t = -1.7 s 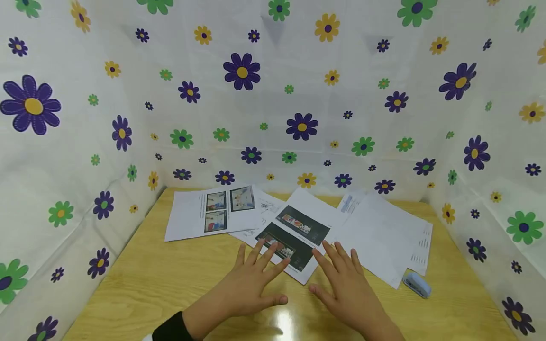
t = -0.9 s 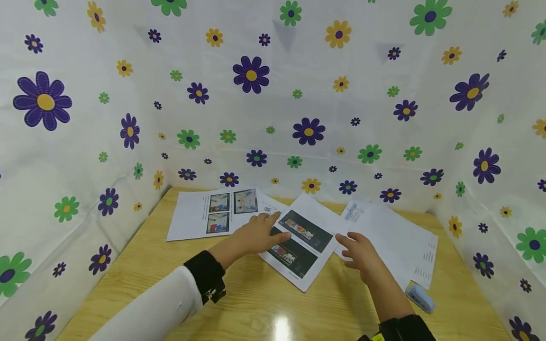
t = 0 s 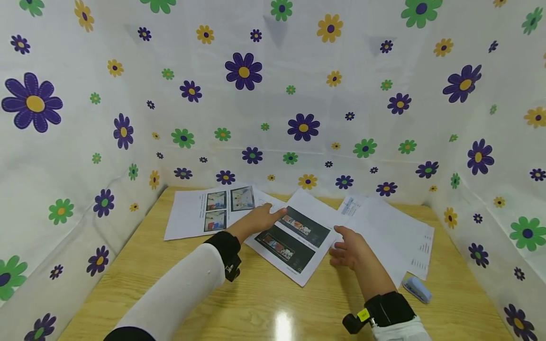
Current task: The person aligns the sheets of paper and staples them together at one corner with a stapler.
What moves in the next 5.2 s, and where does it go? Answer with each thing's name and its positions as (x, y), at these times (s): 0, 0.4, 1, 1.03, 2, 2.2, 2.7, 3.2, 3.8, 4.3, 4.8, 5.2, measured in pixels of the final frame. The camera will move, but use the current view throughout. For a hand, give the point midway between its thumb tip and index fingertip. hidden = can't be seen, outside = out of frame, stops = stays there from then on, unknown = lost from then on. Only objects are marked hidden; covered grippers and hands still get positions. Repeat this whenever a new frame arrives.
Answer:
sheet with two dark pictures: (293, 235) (294, 235) (302, 236) (302, 236) (300, 239) (300, 244) (298, 258) (297, 262) (296, 267) stops
left hand: (270, 205) (268, 206) (266, 218) (265, 219) (261, 219) (261, 226) (257, 238) (259, 243) (258, 247) stops
right hand: (327, 228) (325, 226) (324, 232) (324, 232) (324, 231) (325, 234) (323, 242) (322, 248) (320, 252) stops

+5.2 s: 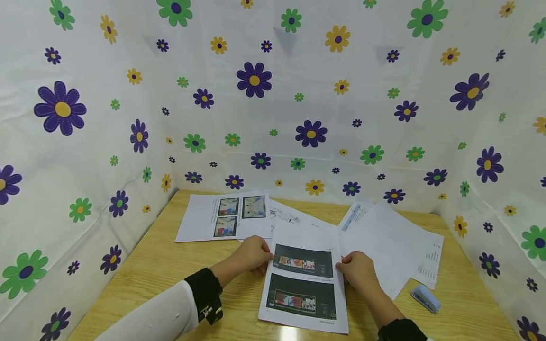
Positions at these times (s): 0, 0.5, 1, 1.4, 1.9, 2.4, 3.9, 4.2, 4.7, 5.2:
blank white sheet: (387, 247) (387, 247) (387, 247) (387, 247) (387, 247) (387, 247) (388, 243) (389, 243) (396, 233) (392, 219)
left hand: (264, 252) (262, 250) (280, 232) (306, 221) (333, 231) (333, 235) (339, 229) (338, 232) (338, 227) (332, 218)
right hand: (328, 260) (331, 259) (342, 254) (357, 249) (377, 257) (382, 258) (394, 255) (401, 255) (412, 247) (408, 234)

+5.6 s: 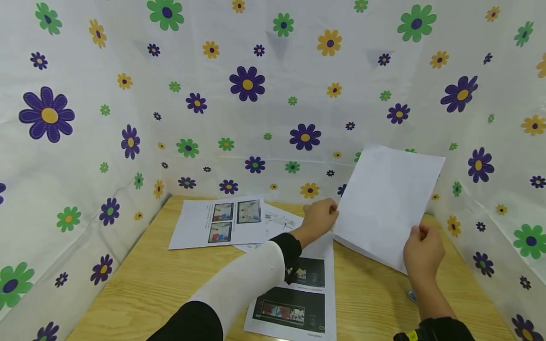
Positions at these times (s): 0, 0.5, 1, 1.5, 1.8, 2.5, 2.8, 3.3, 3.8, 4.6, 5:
blank white sheet: (387, 207) (371, 205) (345, 209) (335, 216) (327, 223) (307, 242) (303, 252) (299, 263) (296, 273) (294, 280) (296, 280)
left hand: (326, 207) (316, 201) (298, 199) (287, 208) (281, 215) (262, 232) (257, 240) (254, 253) (251, 261) (252, 269) (252, 271)
right hand: (400, 223) (387, 221) (368, 219) (357, 218) (352, 221) (332, 239) (328, 248) (325, 259) (323, 266) (321, 275) (322, 275)

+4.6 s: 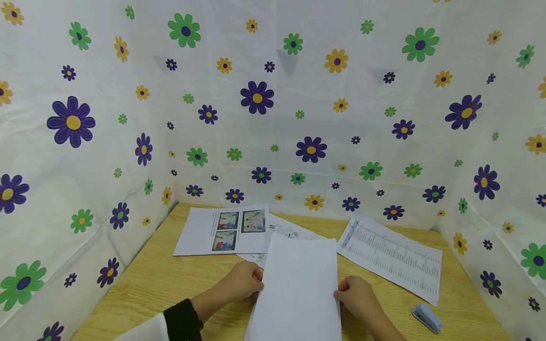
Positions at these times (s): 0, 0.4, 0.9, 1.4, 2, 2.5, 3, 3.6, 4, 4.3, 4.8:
left hand: (255, 277) (255, 280) (256, 281) (254, 280) (253, 278) (255, 277) (259, 274) (296, 278) (339, 290) (353, 293) (355, 284)
right hand: (325, 286) (326, 287) (326, 288) (326, 289) (327, 289) (325, 289) (326, 288) (343, 265) (359, 258) (360, 265) (358, 268)

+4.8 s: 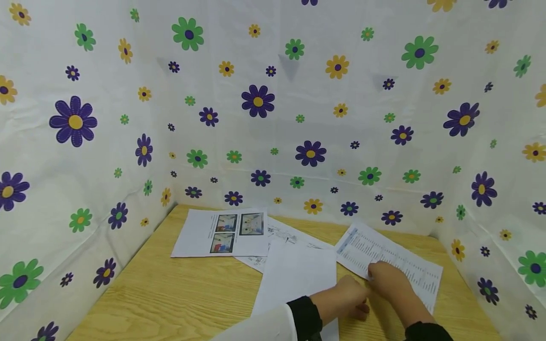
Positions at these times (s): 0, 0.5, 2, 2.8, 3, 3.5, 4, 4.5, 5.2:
sheet with printed table: (387, 264) (385, 265) (362, 264) (357, 267) (355, 269) (341, 266) (315, 270) (297, 279) (296, 284)
left hand: (353, 288) (354, 270) (331, 245) (316, 245) (314, 245) (296, 238) (273, 243) (259, 251) (257, 258)
right hand: (356, 272) (353, 272) (364, 266) (373, 255) (371, 257) (359, 255) (336, 257) (322, 266) (320, 271)

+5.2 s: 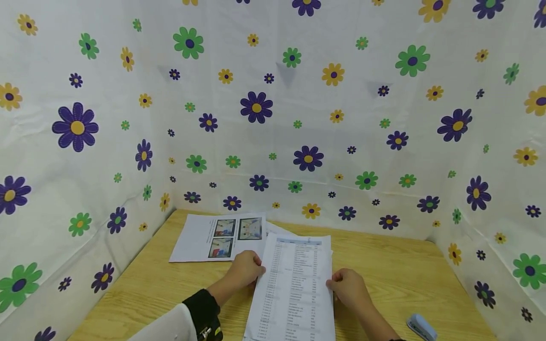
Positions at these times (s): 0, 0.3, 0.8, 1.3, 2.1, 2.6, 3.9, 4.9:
left hand: (255, 263) (254, 264) (254, 265) (252, 263) (257, 265) (261, 266) (187, 240) (175, 243)
right hand: (318, 275) (318, 279) (319, 280) (319, 279) (324, 277) (328, 278) (260, 242) (259, 247)

